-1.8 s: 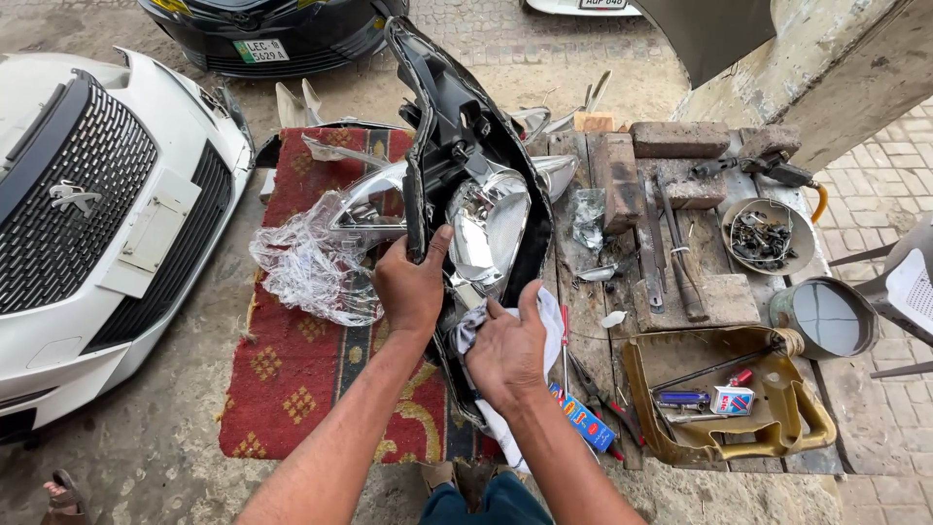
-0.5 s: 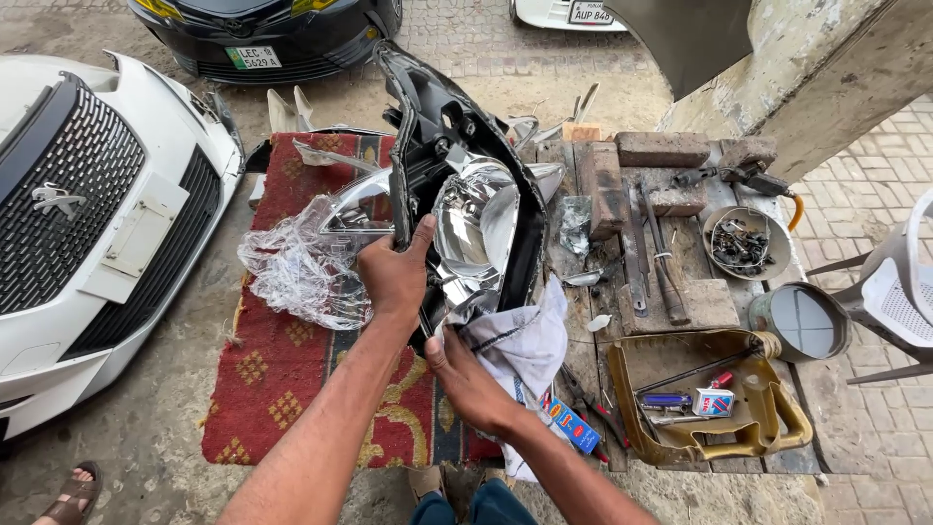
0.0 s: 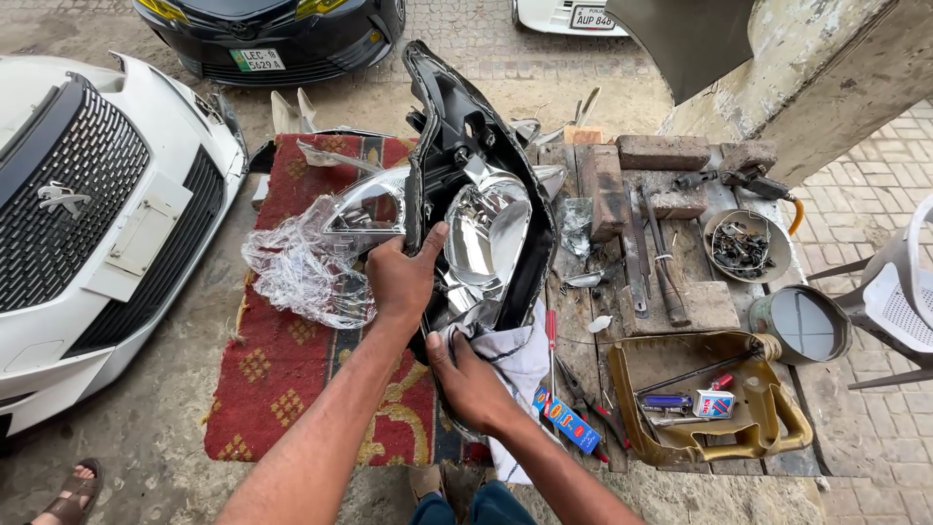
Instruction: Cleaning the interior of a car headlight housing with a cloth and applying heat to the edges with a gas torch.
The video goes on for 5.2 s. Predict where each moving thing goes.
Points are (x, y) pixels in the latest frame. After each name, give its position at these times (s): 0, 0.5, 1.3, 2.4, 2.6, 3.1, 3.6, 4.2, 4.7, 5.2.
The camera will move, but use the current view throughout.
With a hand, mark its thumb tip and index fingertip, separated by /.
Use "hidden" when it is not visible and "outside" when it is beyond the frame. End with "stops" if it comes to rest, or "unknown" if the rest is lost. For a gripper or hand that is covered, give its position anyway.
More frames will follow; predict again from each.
black headlight housing with chrome reflector: (481, 226) (473, 230) (445, 248) (433, 240) (431, 243) (449, 242) (465, 242) (473, 242) stops
white cloth with blue stripes: (513, 372) (492, 381) (536, 391) (548, 383) (544, 379) (535, 384) (507, 358) (517, 349) (524, 341) (511, 340)
left hand: (445, 227)/(413, 267) (437, 225)/(411, 261) (398, 228)/(392, 265) (386, 225)/(374, 263) (387, 227)/(378, 264) (413, 228)/(395, 253) (446, 242)/(411, 254) (439, 243)/(421, 261) (438, 231)/(422, 250) (444, 220)/(404, 258)
right hand: (432, 338)/(459, 331) (452, 357)/(452, 325) (587, 370)/(599, 368) (584, 325)/(577, 349) (574, 327)/(576, 341) (537, 304)/(548, 330) (516, 288)/(471, 307) (533, 295)/(470, 304) (520, 285)/(473, 308) (407, 374)/(432, 318)

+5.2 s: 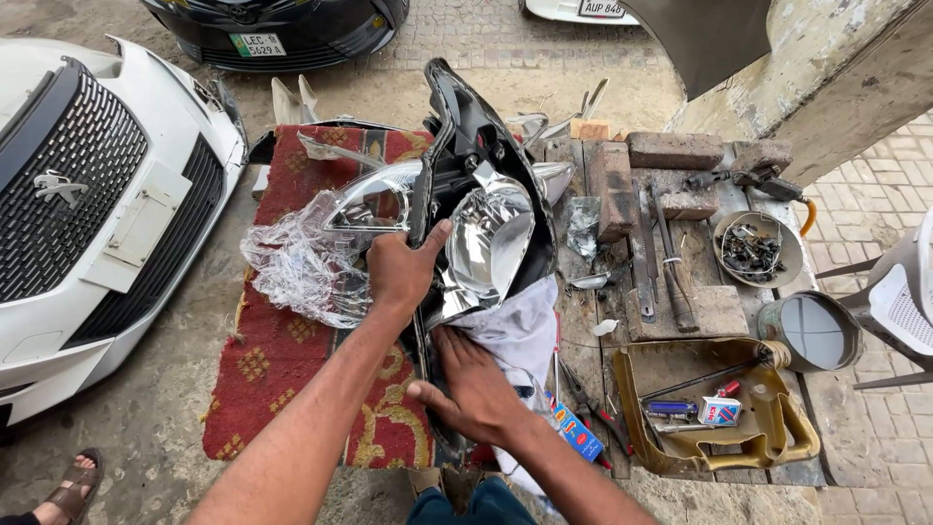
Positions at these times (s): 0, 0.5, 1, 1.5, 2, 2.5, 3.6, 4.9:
black headlight housing with chrome reflector: (484, 245) (485, 255) (464, 260) (473, 260) (468, 270) (470, 281) (474, 294) (452, 327)
white cloth with blue stripes: (518, 350) (510, 353) (501, 387) (503, 368) (499, 383) (514, 410) (520, 365) (519, 416)
left hand: (450, 223)/(408, 261) (462, 234)/(418, 265) (432, 227)/(404, 265) (452, 234)/(409, 268) (447, 243)/(404, 275) (447, 253)/(401, 284) (481, 271)/(441, 273) (449, 276)/(407, 301)
right hand: (410, 386)/(436, 324) (412, 397)/(429, 396) (512, 346)/(506, 318) (449, 341)/(462, 302) (495, 315)/(499, 295) (484, 353)/(485, 355) (497, 282)/(480, 279) (480, 354)/(486, 316)

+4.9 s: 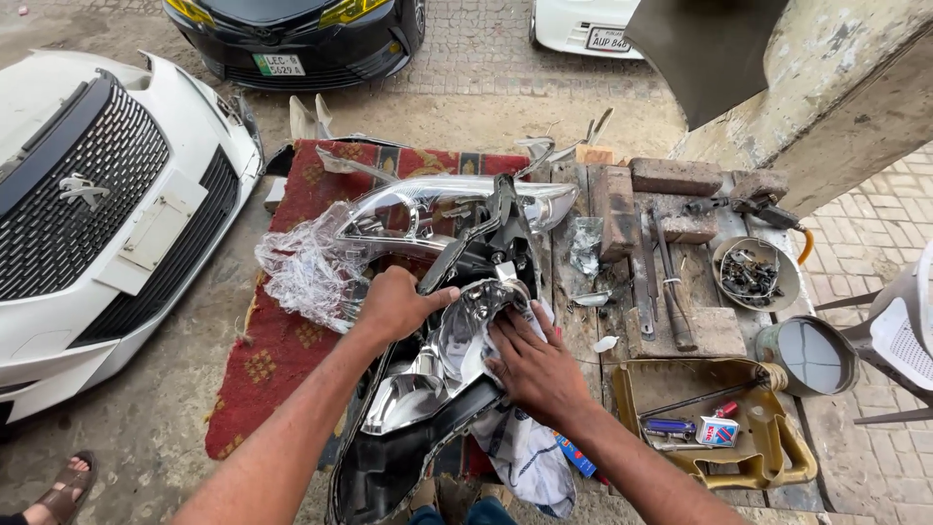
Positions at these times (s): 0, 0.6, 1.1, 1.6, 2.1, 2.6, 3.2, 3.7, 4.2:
black headlight housing with chrome reflector: (455, 335) (455, 337) (456, 335) (459, 337) (463, 346) (470, 334) (465, 322) (458, 315) (478, 292)
white cloth with blue stripes: (518, 423) (525, 425) (550, 396) (535, 425) (539, 437) (538, 420) (555, 402) (545, 404) (515, 382)
left hand: (453, 286)/(413, 309) (462, 293)/(419, 309) (443, 289)/(410, 306) (447, 292)/(416, 306) (456, 298)/(422, 312) (460, 289)/(426, 311) (455, 287)/(413, 290) (443, 282)/(404, 284) (480, 296)/(436, 298)
right hand: (481, 361)/(488, 325) (518, 359)/(511, 341) (583, 314)/(586, 299) (526, 307)/(529, 289) (511, 297)/(515, 285) (526, 324)/(530, 324) (578, 359)/(588, 372) (588, 340)/(590, 357) (545, 297)/(532, 304)

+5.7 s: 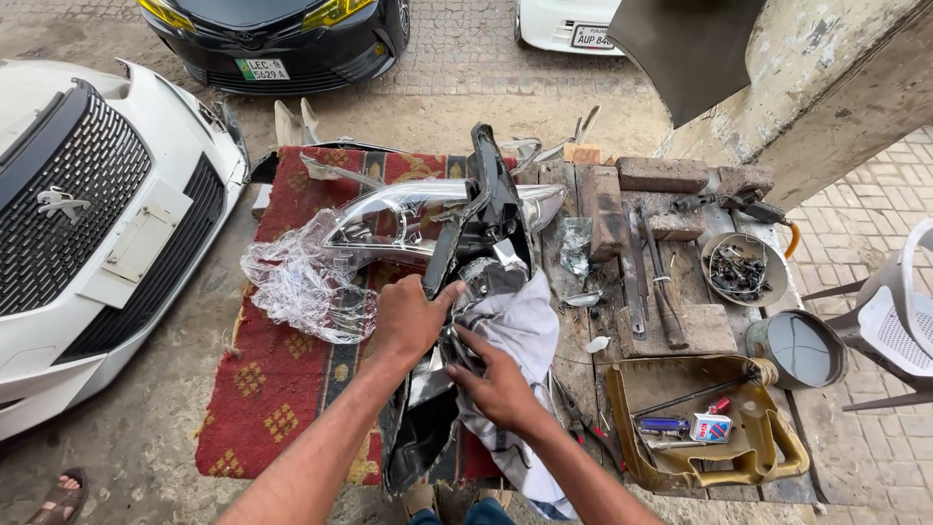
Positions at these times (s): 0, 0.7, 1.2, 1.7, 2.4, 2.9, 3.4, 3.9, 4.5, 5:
black headlight housing with chrome reflector: (466, 303) (465, 322) (460, 330) (455, 327) (458, 331) (452, 328) (471, 305) (479, 297) (496, 295) (522, 285)
white cloth with blue stripes: (518, 365) (530, 399) (525, 406) (521, 414) (522, 412) (517, 411) (515, 349) (523, 356) (544, 412) (562, 397)
left hand: (463, 283)/(422, 286) (472, 285)/(431, 289) (476, 291)/(434, 302) (476, 292)/(431, 298) (465, 280)/(424, 302) (463, 282)/(422, 302) (464, 266)/(416, 287) (469, 265)/(424, 286) (479, 255)/(442, 256) (500, 240)/(460, 232)
right hand: (446, 371)/(452, 327) (443, 395)/(475, 316) (460, 375)/(477, 326) (478, 363)/(478, 325) (529, 306)/(525, 284) (480, 357)/(496, 311) (449, 372)/(450, 321) (468, 372)/(495, 327) (597, 354)/(591, 345) (602, 373)/(594, 369)

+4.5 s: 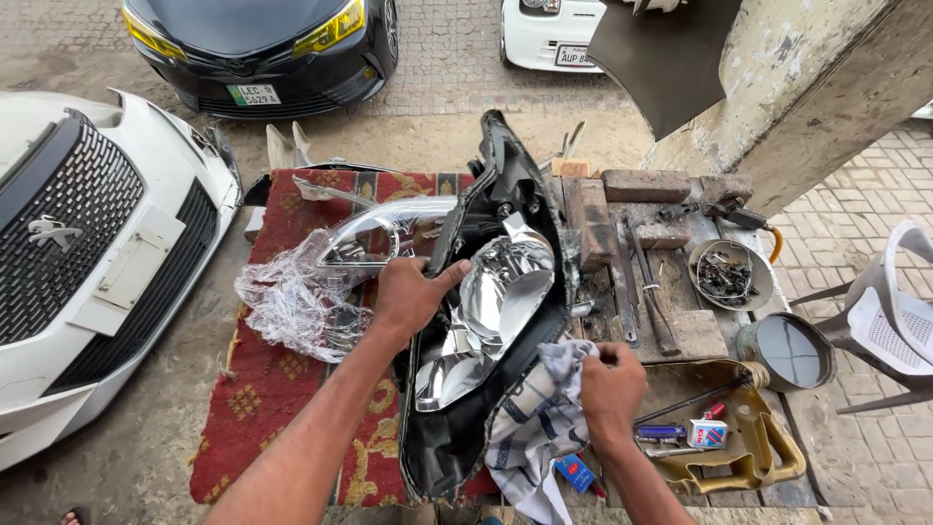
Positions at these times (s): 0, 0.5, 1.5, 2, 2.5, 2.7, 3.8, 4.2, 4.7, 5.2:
black headlight housing with chrome reflector: (488, 306) (513, 295) (466, 329) (436, 344) (443, 353) (436, 348) (419, 336) (419, 336) (420, 325) (412, 338)
white cloth with blue stripes: (539, 420) (558, 408) (520, 413) (564, 435) (572, 384) (530, 365) (314, 221) (302, 236) (277, 240) (277, 240)
left hand: (469, 267)/(434, 269) (489, 251)/(451, 245) (472, 294)/(426, 301) (437, 310)/(409, 294) (439, 318)/(423, 299) (457, 297)/(447, 284) (310, 191)/(297, 177) (306, 222)/(289, 191) (497, 278)/(491, 248) (520, 288)/(499, 275)
right hand: (589, 361)/(584, 352) (595, 379)/(588, 375) (511, 389)/(575, 347) (564, 406)/(565, 410) (590, 355)/(594, 367) (580, 304)/(580, 322) (490, 340)/(482, 335) (488, 342)/(481, 347) (583, 282)/(579, 288) (747, 246)/(739, 248)

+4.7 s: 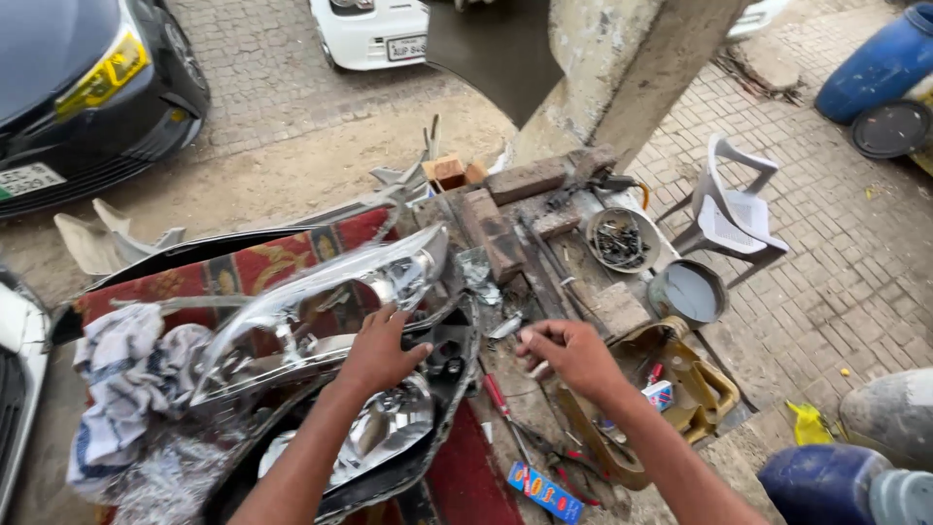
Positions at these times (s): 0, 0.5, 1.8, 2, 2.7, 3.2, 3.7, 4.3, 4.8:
black headlight housing with chrome reflector: (362, 430) (358, 445) (435, 388) (439, 382) (440, 379) (383, 437) (405, 471) (398, 474) (366, 493)
gas torch with orange hose: (595, 185) (595, 185) (606, 186) (608, 190) (634, 185) (669, 228) (677, 242) (661, 261) (660, 297)
left hand: (428, 347)/(409, 313) (454, 343)/(426, 334) (517, 312)/(487, 299) (519, 314)/(489, 300) (516, 309)/(487, 290) (489, 342)/(444, 323) (480, 372)/(435, 365) (420, 354)/(395, 341) (301, 390)/(337, 400)
right hand: (524, 336)/(521, 339) (646, 233)/(639, 235) (620, 201)/(622, 178) (625, 199)/(621, 183) (664, 189)/(655, 180) (699, 231)/(700, 238) (688, 265)/(700, 252) (686, 287)/(688, 253) (690, 315)/(686, 288)

